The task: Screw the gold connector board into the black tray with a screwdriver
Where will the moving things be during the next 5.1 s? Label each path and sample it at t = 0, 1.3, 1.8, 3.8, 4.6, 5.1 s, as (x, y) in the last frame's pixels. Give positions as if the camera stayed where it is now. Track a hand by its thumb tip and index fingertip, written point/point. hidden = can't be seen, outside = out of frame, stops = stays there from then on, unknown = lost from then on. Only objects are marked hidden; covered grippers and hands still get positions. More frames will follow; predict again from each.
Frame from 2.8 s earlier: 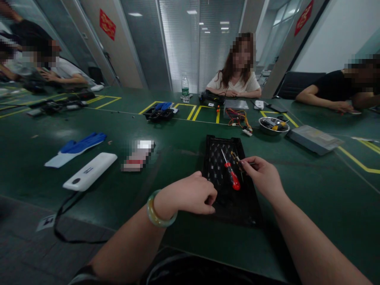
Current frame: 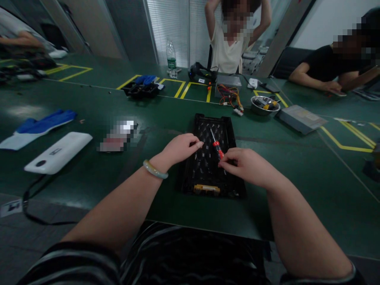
left hand: (202, 144)/(198, 148) (202, 144)/(198, 148) (202, 144)/(198, 148) (195, 183)/(194, 184) stops
right hand: (221, 165)/(221, 169) (209, 186)/(208, 187) (216, 167)/(211, 167) unknown

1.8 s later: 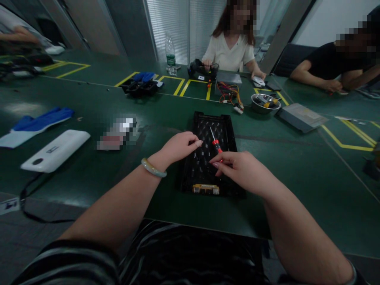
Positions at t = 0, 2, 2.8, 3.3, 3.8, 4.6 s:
red and black screwdriver: (217, 146) (217, 146) (217, 146) (218, 147) (239, 136) (231, 154)
left hand: (201, 142)/(197, 147) (194, 182)/(193, 183) (195, 181)/(194, 181) (196, 180)/(193, 181) (196, 178)/(194, 180) (202, 165)/(201, 168)

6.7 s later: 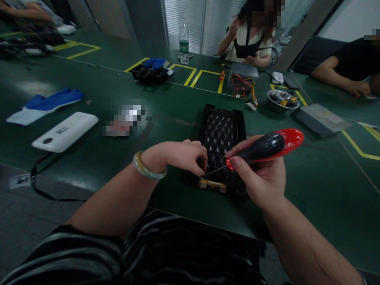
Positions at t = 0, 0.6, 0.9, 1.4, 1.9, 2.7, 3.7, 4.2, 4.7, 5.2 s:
red and black screwdriver: (248, 156) (241, 156) (240, 157) (241, 155) (276, 140) (295, 136) (301, 142) (298, 141) (303, 146) (262, 151)
left hand: (202, 175)/(203, 173) (202, 174)/(203, 172) (202, 175)/(204, 172) (203, 174)/(203, 172) (207, 174)/(202, 173) (226, 182)/(235, 173) (228, 181)/(225, 181) (227, 180)/(225, 180) (228, 178)/(226, 177) (224, 178)/(226, 179)
right hand: (228, 159)/(236, 153) (230, 167)/(234, 144) (223, 172)/(231, 153) (231, 167)/(235, 143) (265, 141)/(272, 132) (287, 135)/(290, 129) (288, 140)/(298, 132) (285, 142)/(298, 132) (285, 147)/(298, 136) (247, 159)/(257, 146)

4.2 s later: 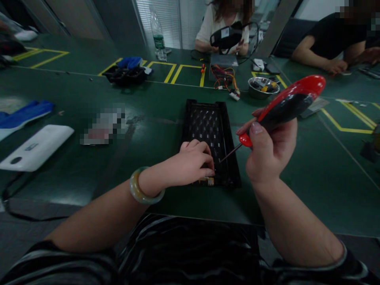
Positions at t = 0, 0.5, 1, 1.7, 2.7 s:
red and black screwdriver: (265, 123) (268, 127) (235, 138) (229, 138) (264, 130)
right hand: (252, 126)/(264, 114) (252, 131)/(262, 117) (223, 149)/(230, 134) (210, 153)/(226, 130) (254, 131)/(269, 114)

